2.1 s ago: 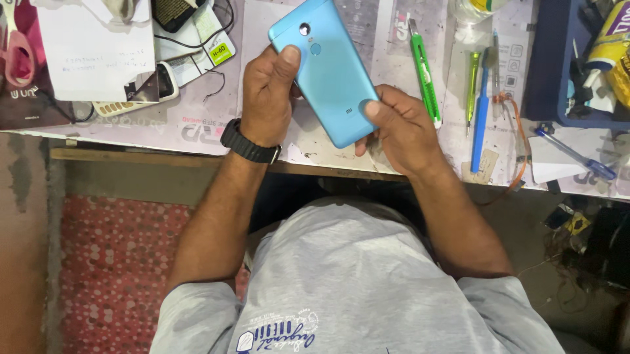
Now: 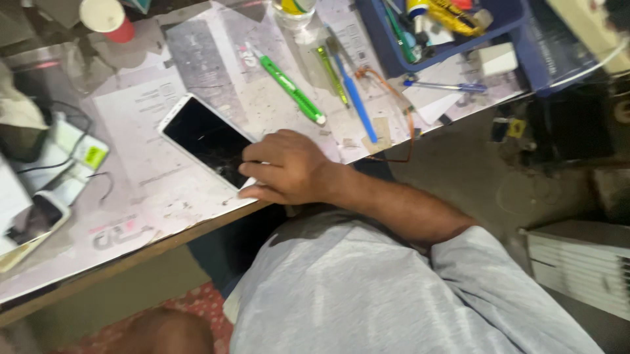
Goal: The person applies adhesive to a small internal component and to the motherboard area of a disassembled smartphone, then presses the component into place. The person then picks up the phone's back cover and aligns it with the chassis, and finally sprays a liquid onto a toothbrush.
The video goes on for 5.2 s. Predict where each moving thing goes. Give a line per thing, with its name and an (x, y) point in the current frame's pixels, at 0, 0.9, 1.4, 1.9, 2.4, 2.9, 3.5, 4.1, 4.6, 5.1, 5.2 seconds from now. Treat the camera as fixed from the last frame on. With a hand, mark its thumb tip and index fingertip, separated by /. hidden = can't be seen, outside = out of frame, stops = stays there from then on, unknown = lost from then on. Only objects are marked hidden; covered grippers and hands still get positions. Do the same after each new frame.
smartphone with white front and blue back: (209, 141) (226, 139) stops
blue toothbrush: (353, 93) (354, 70) (328, 67) (310, 84) (321, 78) (317, 81) (343, 62) (334, 24) (346, 17) (317, 6) (310, 6)
green utility knife: (290, 88) (290, 88) (290, 88) (285, 65) (289, 66) (314, 62) (340, 63) (364, 86) stops
clear spray bottle with yellow label: (294, 12) (294, 12) (294, 12) (294, 12) (294, 12) (294, 12) (294, 12) (294, 12) outside outside outside
left hand: outside/(192, 352) (215, 160)/(203, 188) (212, 159)/(198, 188) (213, 159)/(198, 186) (211, 159)/(197, 184) (207, 161)/(192, 189) (210, 163)/(196, 190) (251, 109)/(233, 91) outside outside outside
right hand: (246, 191)/(249, 168) (361, 97)/(363, 75) (328, 81)/(329, 61) (302, 86)/(314, 79) (309, 79)/(302, 68) (320, 90)/(322, 56) (342, 77)/(353, 50) (328, 32)/(318, 3) (338, 38)/outside (307, 39)/outside (300, 38)/outside

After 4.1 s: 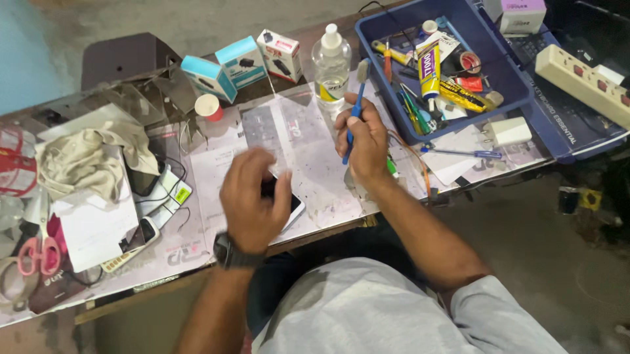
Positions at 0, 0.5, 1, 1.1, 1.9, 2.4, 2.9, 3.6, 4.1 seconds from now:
smartphone with white front and blue back: (281, 200) (281, 200) (281, 200) (281, 200) (281, 200) (281, 200) (267, 184) (264, 193) (262, 192)
blue toothbrush: (355, 111) (360, 108) (339, 102) (334, 101) (327, 92) (338, 104) (269, 198) (279, 168) (260, 179)
clear spray bottle with yellow label: (332, 69) (335, 65) (315, 88) (316, 88) (314, 82) (317, 91) (304, 99) stops
left hand: (284, 171)/(271, 159) (363, 65)/(336, 18) (335, 97)/(316, 37) (327, 84)/(319, 33) (318, 21)/(316, 35) (274, 92)/(273, 88) (260, 218)/(230, 196) (239, 196)/(247, 168) (241, 202)/(233, 151)
right hand: (351, 117)/(345, 97) (357, 121)/(365, 86) (333, 122)/(344, 85) (328, 121)/(338, 84) (320, 113)/(328, 77) (330, 123)/(336, 87) (279, 209)/(271, 172) (267, 199)/(260, 168) (285, 193)/(252, 177)

